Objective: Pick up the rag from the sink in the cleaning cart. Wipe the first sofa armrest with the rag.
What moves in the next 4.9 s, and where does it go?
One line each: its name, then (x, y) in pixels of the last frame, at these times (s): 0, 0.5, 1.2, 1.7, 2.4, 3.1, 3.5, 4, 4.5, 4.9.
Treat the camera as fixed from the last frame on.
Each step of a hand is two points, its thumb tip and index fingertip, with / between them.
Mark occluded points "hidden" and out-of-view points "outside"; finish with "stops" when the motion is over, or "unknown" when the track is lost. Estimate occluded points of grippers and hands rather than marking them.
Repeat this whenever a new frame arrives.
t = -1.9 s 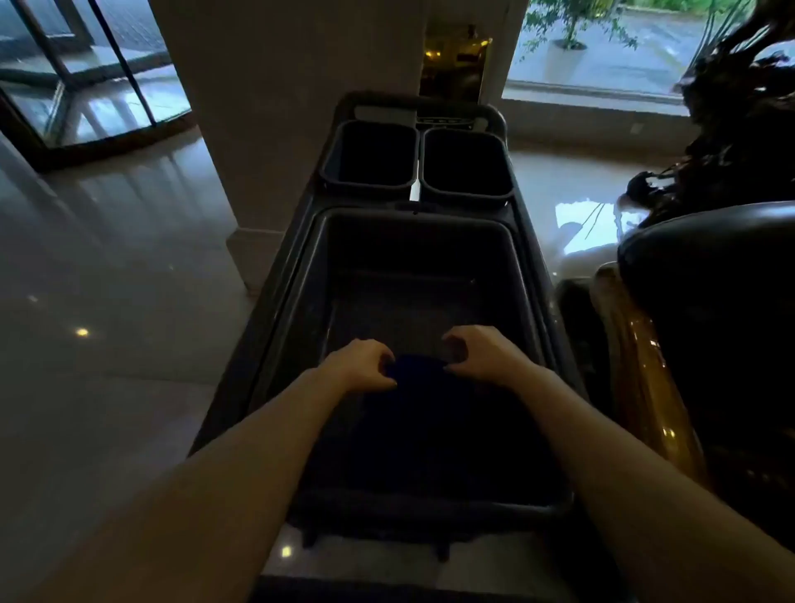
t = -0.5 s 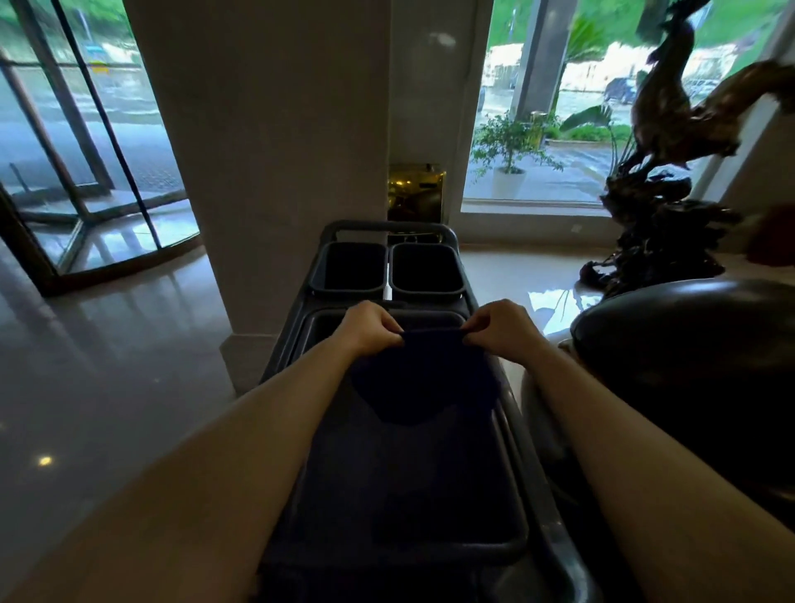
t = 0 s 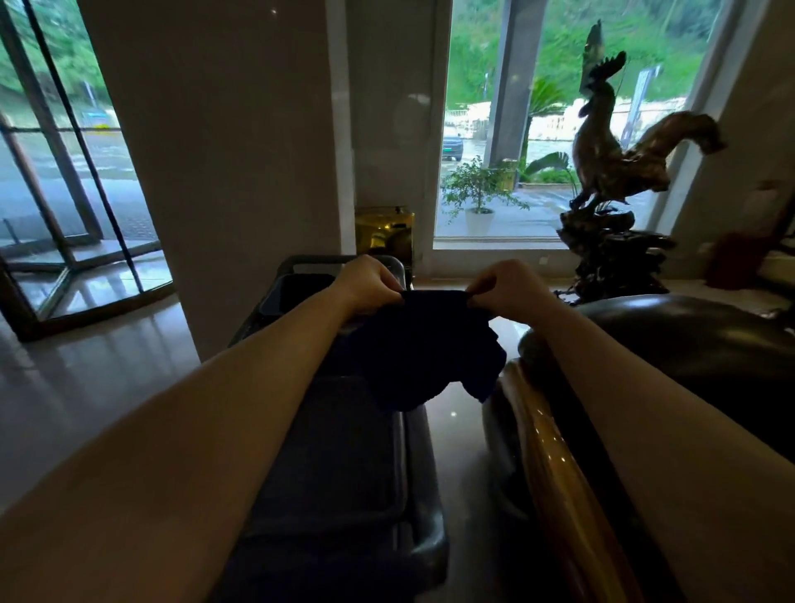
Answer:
dark blue rag: (429, 346) (650, 409) (638, 463) (599, 494) (590, 493) (595, 512) (597, 512) (564, 450) (541, 411) (546, 424)
left hand: (408, 302)/(410, 296) (602, 356)/(597, 351) (598, 442)/(598, 440) (567, 475)/(568, 474) (576, 487)/(566, 464) (588, 510)/(573, 485) (587, 503)/(571, 486) (556, 438)/(544, 423) (532, 400)/(524, 387) (537, 414)/(530, 400)
right hand: (482, 305)/(477, 300) (680, 362)/(668, 356) (643, 445)/(643, 440) (604, 473)/(600, 469) (579, 483)/(583, 458) (590, 502)/(592, 477) (591, 497)/(598, 474) (555, 435)/(561, 417) (535, 397)/(537, 385) (542, 413)/(539, 399)

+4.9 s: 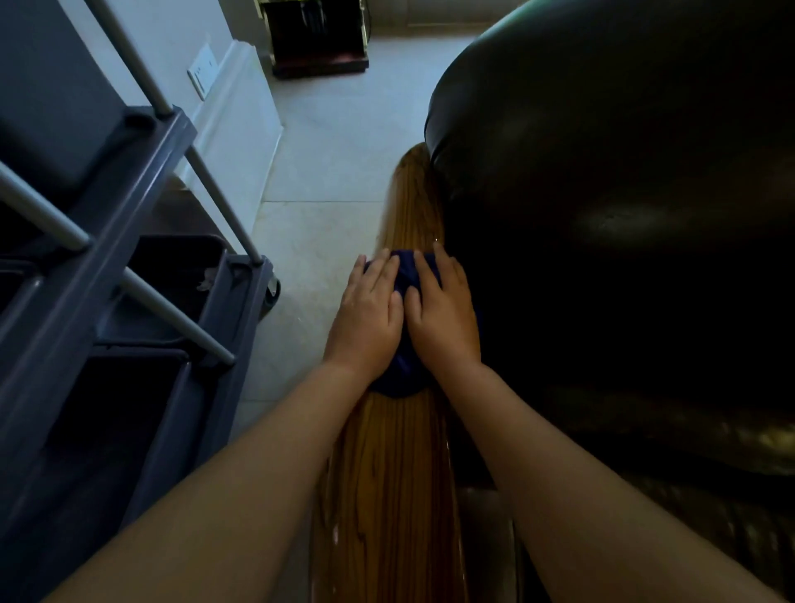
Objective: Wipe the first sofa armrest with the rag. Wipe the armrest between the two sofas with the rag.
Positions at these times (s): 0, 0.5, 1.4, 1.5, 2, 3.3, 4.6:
dark blue rag: (404, 321) (414, 450) (573, 503) hidden hidden hidden outside
left hand: (393, 290)/(392, 252) (393, 447)/(392, 378) (478, 403)/(491, 367) unknown
right hand: (412, 286)/(420, 249) (439, 438)/(449, 369) (680, 408)/(681, 375) unknown

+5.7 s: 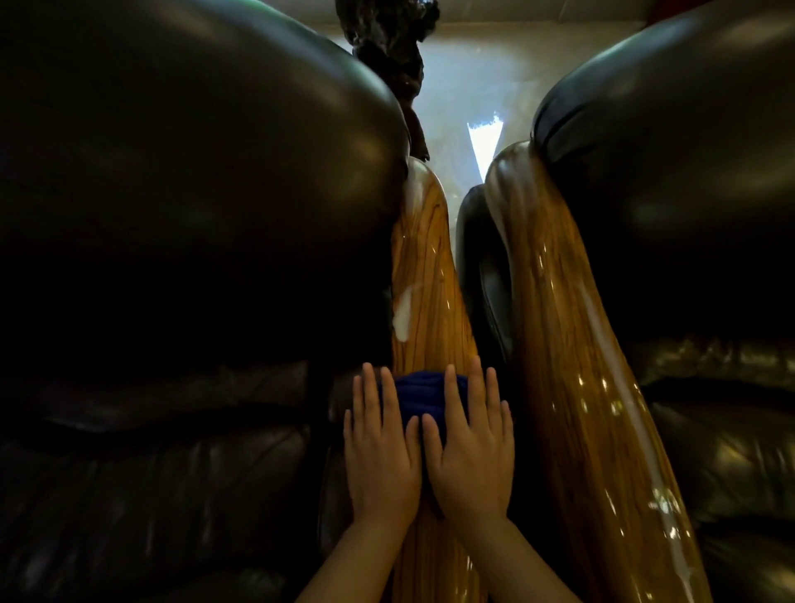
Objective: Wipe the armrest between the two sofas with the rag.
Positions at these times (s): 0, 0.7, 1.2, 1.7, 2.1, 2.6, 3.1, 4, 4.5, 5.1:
dark blue rag: (420, 433) (415, 264) (421, 301) (432, 436) (428, 453) (488, 504) hidden hidden outside outside
left hand: (414, 412)/(380, 367) (410, 243)/(381, 215) (411, 287)/(403, 257) (422, 430)/(411, 379) (399, 469)/(411, 413) (447, 416)/(465, 397) unknown
right hand: (426, 407)/(453, 364) (418, 232)/(439, 204) (421, 278)/(430, 250) (438, 413)/(460, 365) (454, 484)/(453, 439) (556, 427)/(547, 421) unknown

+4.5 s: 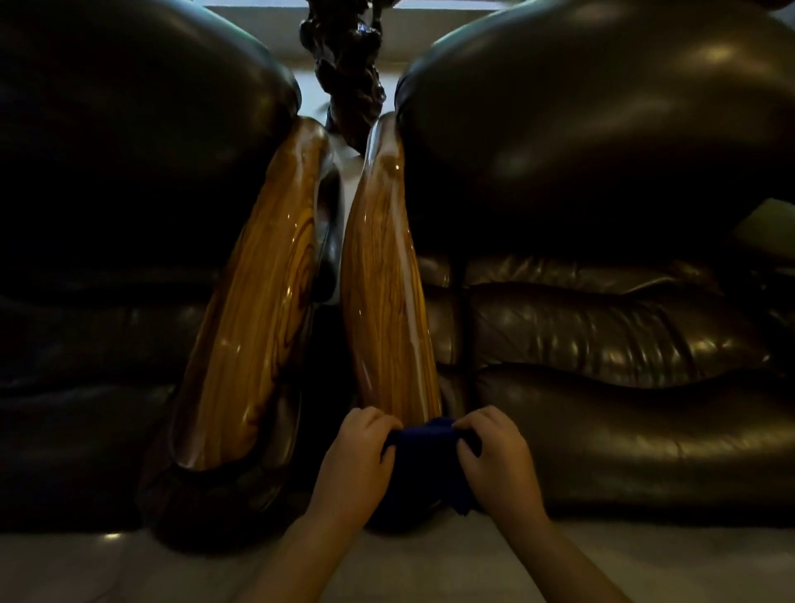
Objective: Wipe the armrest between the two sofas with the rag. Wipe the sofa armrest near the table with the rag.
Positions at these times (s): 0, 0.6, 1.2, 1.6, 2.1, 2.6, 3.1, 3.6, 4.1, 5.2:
dark blue rag: (425, 468) (410, 442) (404, 401) (396, 341) (385, 280) (381, 211) (384, 189) (385, 209) (381, 231) (399, 191)
left hand: (393, 436)/(405, 417) (404, 432)/(395, 391) (397, 388)/(377, 353) (387, 314)/(370, 288) (380, 255)/(366, 235) (380, 186)/(369, 168) (382, 153)/(374, 139) (381, 176)/(375, 157) (376, 219)/(367, 180) (378, 153)/(386, 146)
right hand: (458, 438)/(451, 430) (418, 420)/(435, 383) (412, 374)/(427, 344) (401, 302)/(416, 275) (390, 244)/(404, 222) (385, 178)/(399, 163) (386, 148)/(397, 134) (388, 173)/(393, 163) (387, 207)/(397, 176) (447, 152)/(436, 149)

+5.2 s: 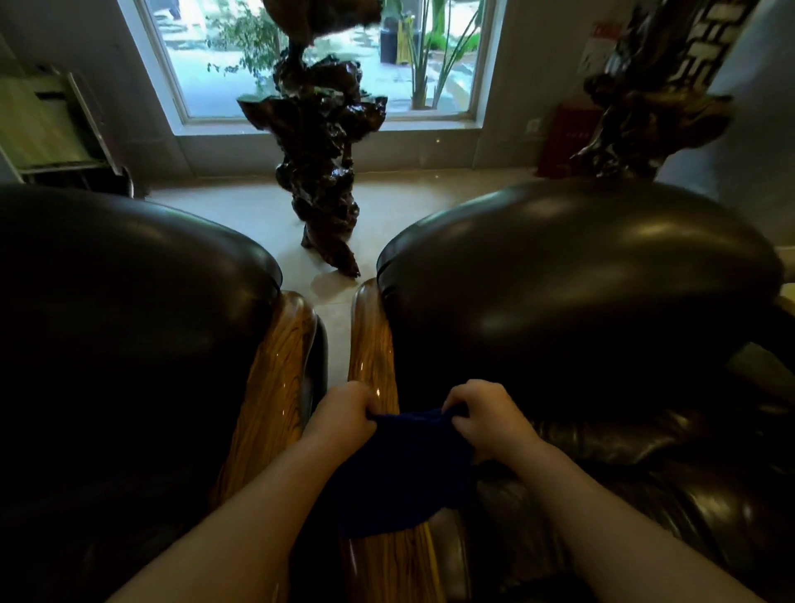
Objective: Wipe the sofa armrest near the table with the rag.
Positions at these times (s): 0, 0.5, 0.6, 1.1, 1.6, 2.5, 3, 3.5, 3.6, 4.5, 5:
dark blue rag: (404, 470) (724, 439) outside hidden hidden outside outside outside outside outside outside
left hand: (376, 418)/(385, 416) (635, 293)/(664, 282) outside unknown
right hand: (450, 411)/(439, 407) outside outside unknown

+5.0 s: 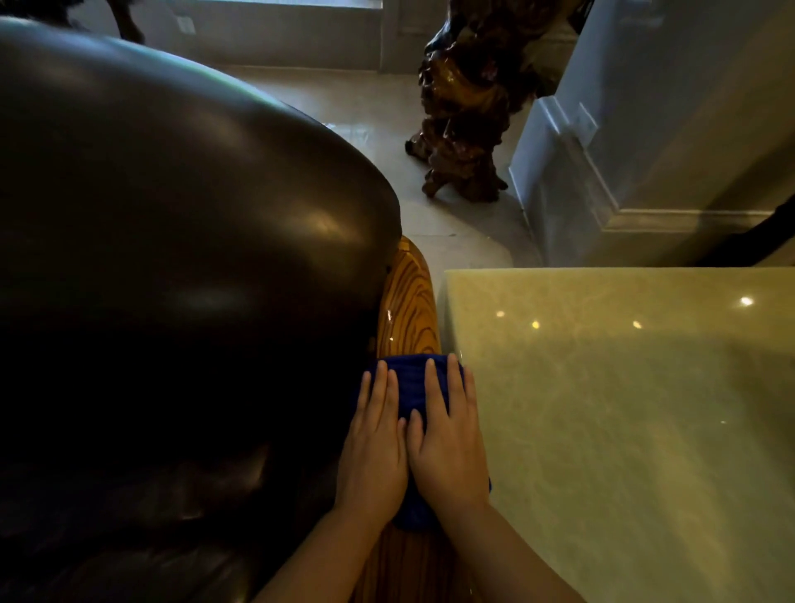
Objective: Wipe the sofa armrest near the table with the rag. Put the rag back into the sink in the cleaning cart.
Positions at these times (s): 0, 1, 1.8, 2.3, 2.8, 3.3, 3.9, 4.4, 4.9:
dark blue rag: (414, 438) (411, 424) (423, 574) outside hidden hidden hidden hidden hidden
left hand: (400, 410)/(382, 366) (409, 412)/(395, 363) (405, 580)/(412, 533) outside/(398, 580) unknown
right hand: (413, 406)/(432, 356) (417, 403)/(426, 361) (462, 582)/(457, 516) outside/(470, 596) unknown

